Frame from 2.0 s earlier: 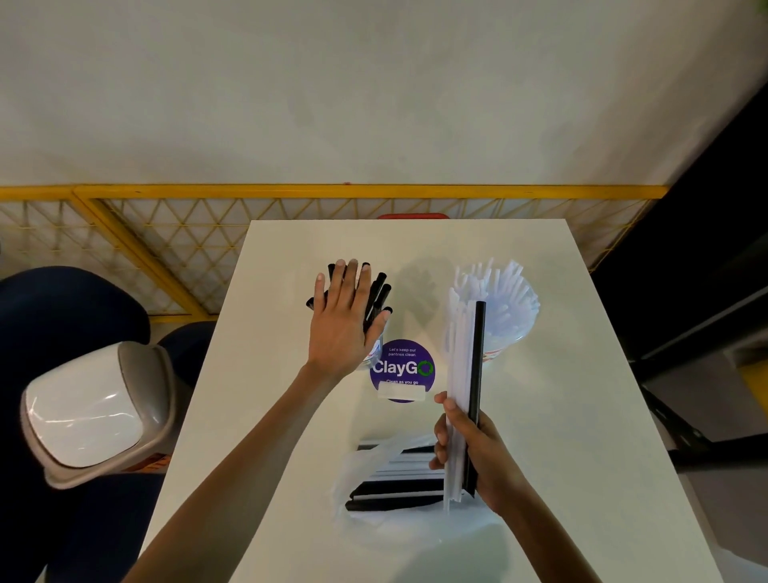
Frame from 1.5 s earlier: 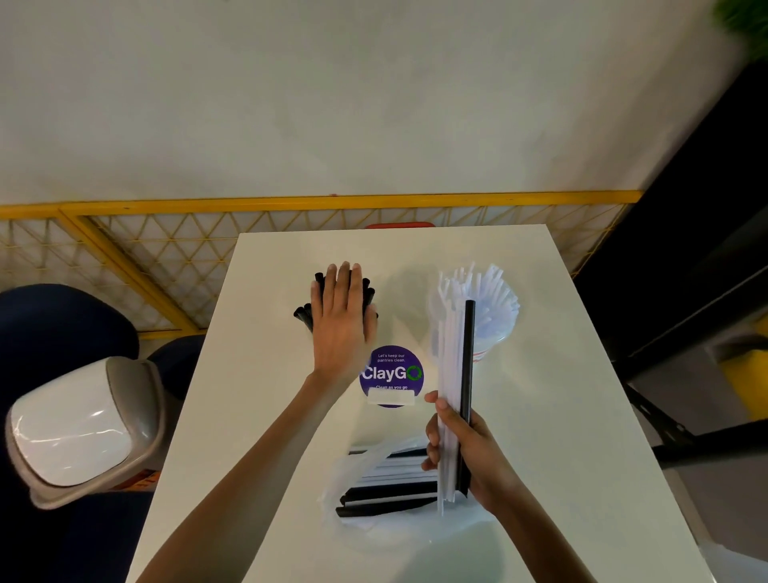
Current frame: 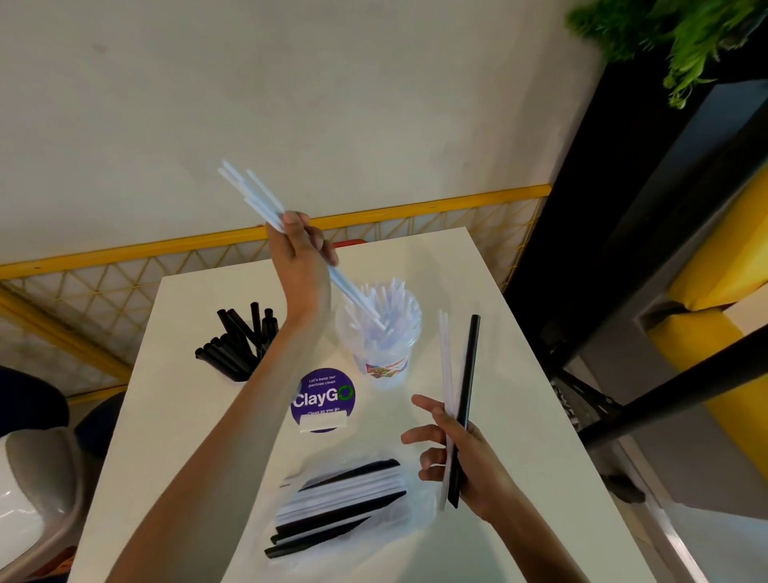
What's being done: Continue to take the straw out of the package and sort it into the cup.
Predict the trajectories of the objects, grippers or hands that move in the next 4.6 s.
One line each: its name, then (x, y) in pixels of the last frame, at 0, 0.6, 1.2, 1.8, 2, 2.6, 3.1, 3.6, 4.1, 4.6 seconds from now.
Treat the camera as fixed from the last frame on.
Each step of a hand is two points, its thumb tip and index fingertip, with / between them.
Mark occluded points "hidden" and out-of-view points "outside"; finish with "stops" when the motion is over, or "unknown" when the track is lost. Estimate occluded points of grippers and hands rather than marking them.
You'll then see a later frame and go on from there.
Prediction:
bunch of white wrapped straws: (305, 243) (369, 318) hidden hidden hidden hidden hidden hidden hidden hidden
bunch of white wrapped straws: (448, 406) (449, 398) (439, 402) (440, 400) (438, 402) (418, 400) (363, 298) (359, 298) (365, 311) hidden
black straw: (464, 409) (465, 401) (456, 404) (456, 403) (456, 403) (430, 412) (433, 411) (437, 406) stops
left hand: (287, 214)/(309, 225) (360, 301)/(353, 293) (400, 329)/(389, 302) (402, 320)/(390, 305) (404, 308)/(392, 293) (425, 348)/(435, 350) (351, 257)/(358, 263) (360, 278)/(364, 275) (360, 298)/(351, 284) (375, 304)/(369, 273)
right hand: (431, 408)/(407, 402) (433, 401)/(409, 396) (424, 404)/(399, 400) (423, 405)/(399, 398) (424, 406)/(400, 399) (398, 418)/(369, 412) (410, 407)/(380, 398) (412, 402)/(385, 393) stops

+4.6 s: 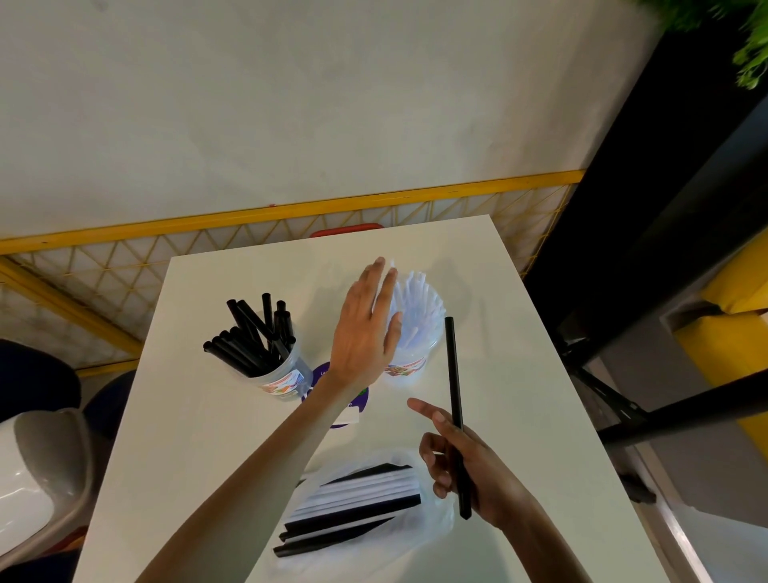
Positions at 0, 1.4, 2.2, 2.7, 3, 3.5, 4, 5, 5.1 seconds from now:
black straw: (457, 416) (460, 412) (301, 377) (225, 339) hidden hidden hidden hidden hidden
black straw: hidden hidden hidden hidden hidden hidden (358, 481) (369, 495) (361, 498)
bundle of black and white straws: (355, 496) (355, 496) (355, 496) (355, 496) (355, 496) (355, 496) (355, 496) (369, 504) (364, 507)
left hand: (397, 303)/(391, 268) (420, 308)/(395, 273) (264, 312)/(222, 267) (232, 317)/(209, 284) (266, 345)/(259, 315) (263, 361)/(253, 320) (350, 506)/(362, 478) (345, 506)/(351, 488) (342, 505)/(348, 487)
right hand: (428, 413)/(402, 402) (432, 409)/(403, 399) (319, 446)/(295, 440) (353, 446)/(335, 437) (373, 456)/(355, 458) (378, 478)/(361, 469) (379, 540)/(367, 511) (402, 517)/(390, 487) (406, 507)/(395, 479)

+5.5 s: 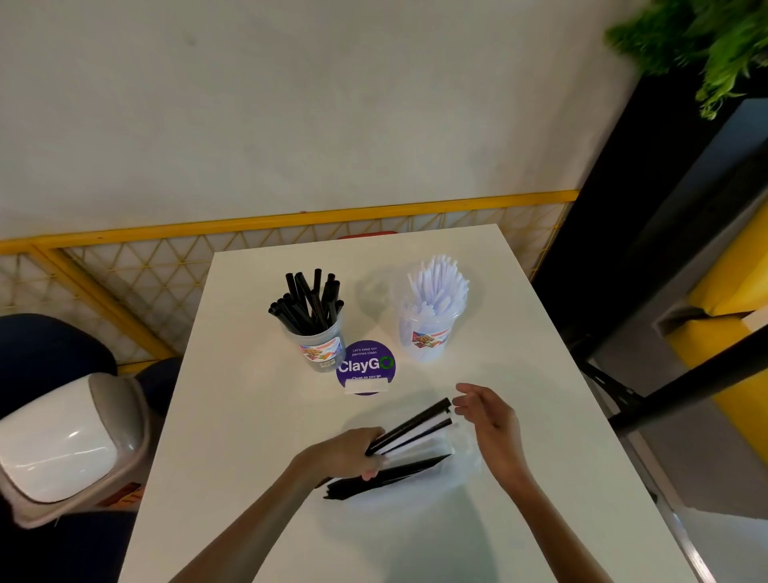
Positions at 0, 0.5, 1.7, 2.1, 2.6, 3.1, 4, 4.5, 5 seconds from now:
black straw: (396, 433) (395, 385) (265, 251) (286, 281) hidden hidden hidden hidden hidden
bundle of black and white straws: (394, 441) (405, 395) (393, 388) (386, 383) (374, 383) (383, 376) (433, 383) (457, 373) (502, 361)
bunch of white wrapped straws: hidden hidden hidden hidden hidden hidden (421, 377) (416, 342) (396, 195)
pair of black straws: hidden hidden (403, 395) (398, 392) (388, 394) (395, 388) (434, 392) (449, 384) (489, 372)
left hand: (390, 456)/(384, 457) (429, 400)/(429, 409) (274, 265)/(282, 267) (299, 286)/(297, 281) (312, 285)/(304, 264) (338, 277)/(316, 257) (419, 340)/(412, 349) (399, 294)/(411, 303) (381, 163)/(397, 168)
right hand: (470, 397)/(455, 389) (401, 373)/(386, 391) (379, 367)/(380, 378) (369, 369)/(367, 376) (359, 372)/(359, 381) (371, 366)/(360, 370) (409, 373)/(412, 385) (420, 368)/(422, 384) (471, 351)/(454, 360)

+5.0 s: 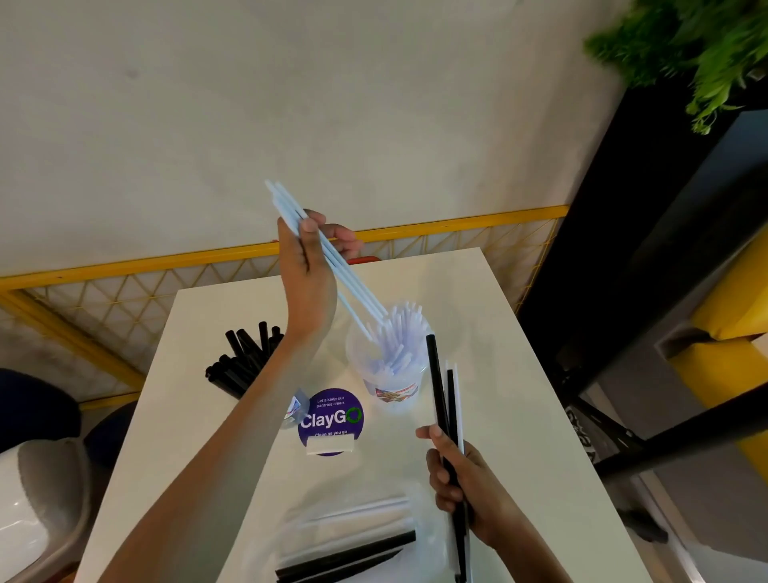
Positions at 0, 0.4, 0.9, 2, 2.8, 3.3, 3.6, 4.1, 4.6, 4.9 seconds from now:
bundle of black and white straws: (454, 459) (471, 450) (463, 451) (454, 458) (365, 516) (332, 517) (325, 509) (348, 524) (353, 504) (352, 503)
bunch of white wrapped straws: (326, 255) (381, 295) (384, 327) hidden hidden hidden hidden hidden hidden hidden
pair of black straws: (449, 454) (467, 447) (459, 449) (451, 453) (361, 514) (329, 513) (320, 504) (304, 456) (191, 341) (226, 353)
left hand: (305, 219)/(325, 224) (387, 277)/(395, 287) (392, 312)/(378, 290) (413, 337)/(400, 308) (344, 419)/(337, 421) (328, 433)/(328, 442) (302, 411)/(308, 424) (289, 395)/(298, 408) (177, 307)/(178, 304) (227, 331)/(223, 325)
right hand: (427, 429)/(410, 438) (448, 422)/(429, 434) (440, 425)/(424, 435) (441, 418)/(408, 425) (344, 462)/(335, 501) (309, 472)/(307, 531) (304, 472)/(305, 525) (326, 462)/(323, 520) (336, 453)/(333, 490) (336, 450)/(332, 487)

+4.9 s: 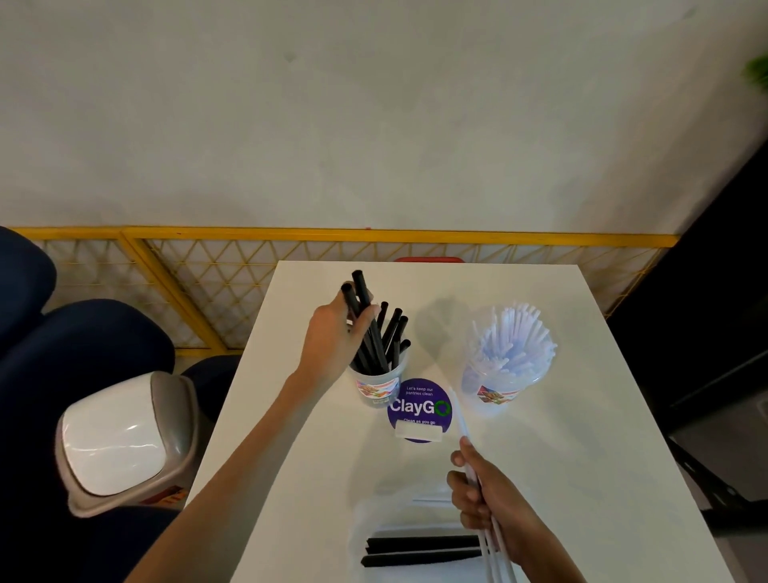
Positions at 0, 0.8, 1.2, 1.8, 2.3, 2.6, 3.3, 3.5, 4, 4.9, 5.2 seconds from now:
bundle of black and white straws: (475, 490) (477, 484) (477, 483) (488, 479) (494, 396) (485, 263) (513, 326) (516, 329) hidden hidden hidden
left hand: (373, 304)/(366, 298) (401, 327)/(394, 313) (414, 336)/(396, 315) (477, 407)/(476, 418) (487, 350)/(505, 367) (477, 234)/(498, 244) (522, 316)/(515, 306) (526, 316)/(519, 287) (556, 341)/(528, 327) (522, 435)/(533, 446) (450, 533)/(457, 498)
right hand: (458, 436)/(454, 471) (460, 431)/(456, 464) (459, 429)/(454, 460) (462, 443)/(473, 469) (508, 443)/(505, 472) (533, 439)/(507, 459) (567, 438)/(543, 449) (568, 438)/(544, 449) (575, 440)/(551, 448) (494, 537)/(469, 516) (479, 579)/(475, 552)

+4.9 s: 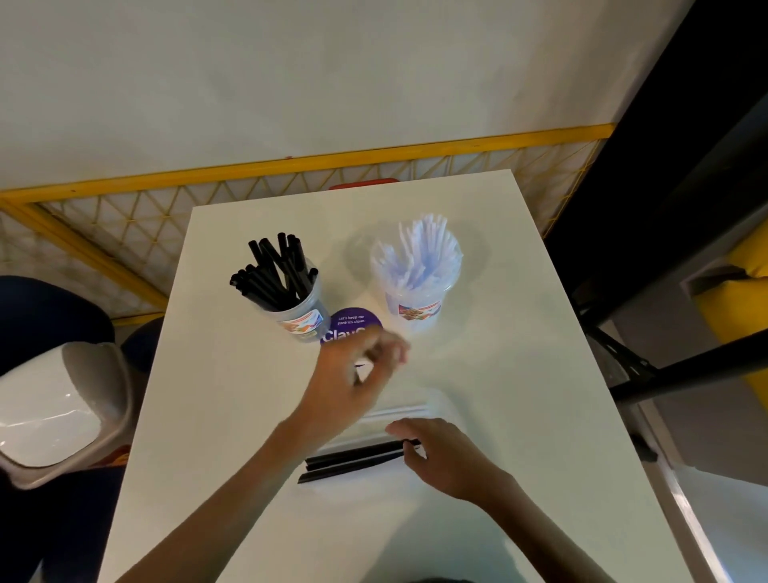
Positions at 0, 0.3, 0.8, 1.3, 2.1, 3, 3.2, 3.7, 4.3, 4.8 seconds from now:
bundle of mostly white straws: (364, 450) (364, 450) (379, 447) (374, 443) (365, 447) (369, 456) (355, 457) (337, 389) (362, 379) (366, 374)
black straw: hidden hidden hidden hidden hidden (368, 454) (351, 455) (308, 383) (325, 368) (173, 213)
left hand: (397, 344)/(409, 353) (374, 442)/(382, 411) (386, 471)/(384, 409) (378, 446)/(372, 406) (362, 521)/(372, 477) (381, 475)/(387, 468) (387, 474)/(383, 477) (357, 350)/(360, 357) (307, 292)/(313, 316) (128, 146)/(57, 86)
right hand: (404, 438)/(384, 424) (396, 474)/(397, 453) (407, 512)/(408, 470) (419, 554)/(424, 529) (409, 478)/(415, 480) (403, 480)/(409, 473) (396, 477)/(409, 466) (289, 400)/(291, 410) (322, 380)/(316, 393) (332, 380)/(337, 394)

